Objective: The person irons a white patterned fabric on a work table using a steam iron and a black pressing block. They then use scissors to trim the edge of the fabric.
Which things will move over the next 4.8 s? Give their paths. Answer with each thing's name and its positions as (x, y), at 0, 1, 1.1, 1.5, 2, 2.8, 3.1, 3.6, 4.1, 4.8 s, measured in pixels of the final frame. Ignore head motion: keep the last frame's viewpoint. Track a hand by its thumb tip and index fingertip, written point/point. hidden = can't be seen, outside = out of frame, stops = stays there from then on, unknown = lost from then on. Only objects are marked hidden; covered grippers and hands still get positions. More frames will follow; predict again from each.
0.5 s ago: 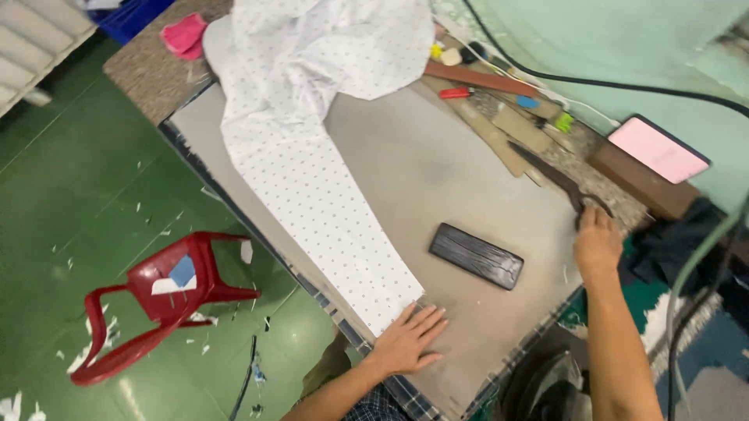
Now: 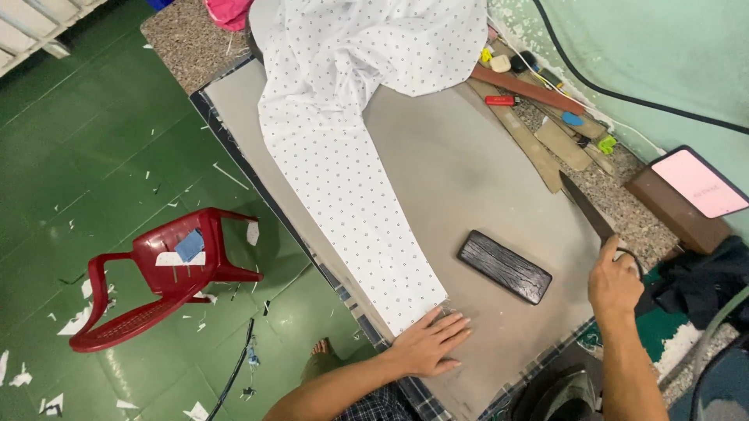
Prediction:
large dark tailor's scissors: (602, 227) (371, 405) (349, 402) (341, 377) (349, 385) (355, 372) (358, 372) (375, 356) (384, 353) (389, 350)
left hand: (461, 366)/(473, 329) (377, 302)/(395, 266) (376, 303)/(393, 266) (374, 327)/(394, 295) (392, 327)/(396, 326) (390, 330)/(393, 331) stops
right hand: (609, 266)/(620, 239) outside/(345, 416) (317, 420)/(325, 414) (315, 401)/(312, 385) (322, 402)/(321, 388) (328, 379)/(327, 377) (334, 381)/(333, 375) (350, 362)/(345, 363) (363, 364)/(356, 360) (367, 356)/(355, 360)

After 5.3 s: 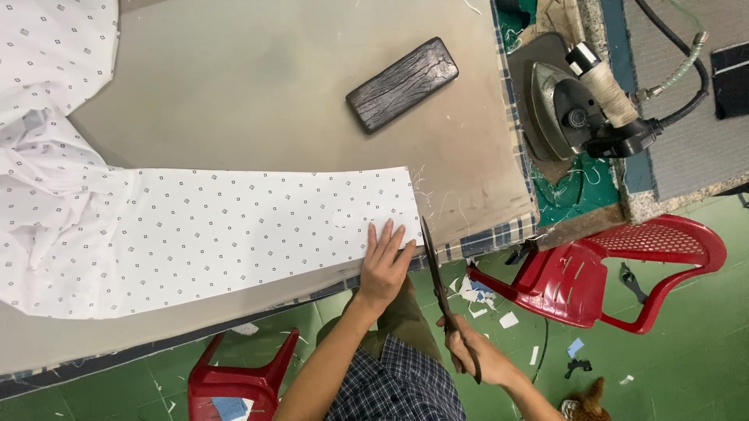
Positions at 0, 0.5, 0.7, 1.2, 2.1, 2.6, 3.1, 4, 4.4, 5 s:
large dark tailor's scissors: (442, 298) (436, 292) (435, 291) (432, 275) (428, 259) (428, 255) (502, 292) (418, 319) (378, 325) (380, 316)
left hand: (414, 245)/(415, 241) (412, 245)/(414, 241) (411, 245)/(415, 241) (411, 246)/(414, 241) (411, 246)/(412, 241) (413, 246)/(413, 241) (415, 247)/(414, 243) (368, 233)/(358, 186) stops
right hand: (450, 336)/(435, 328) (436, 327)/(431, 322) (431, 328)/(430, 329) (432, 309)/(424, 305) (427, 292)/(422, 292) (421, 288)/(424, 296) (480, 314)/(468, 315) (400, 354)/(395, 351) (359, 353)/(346, 344) (359, 337)/(349, 347)

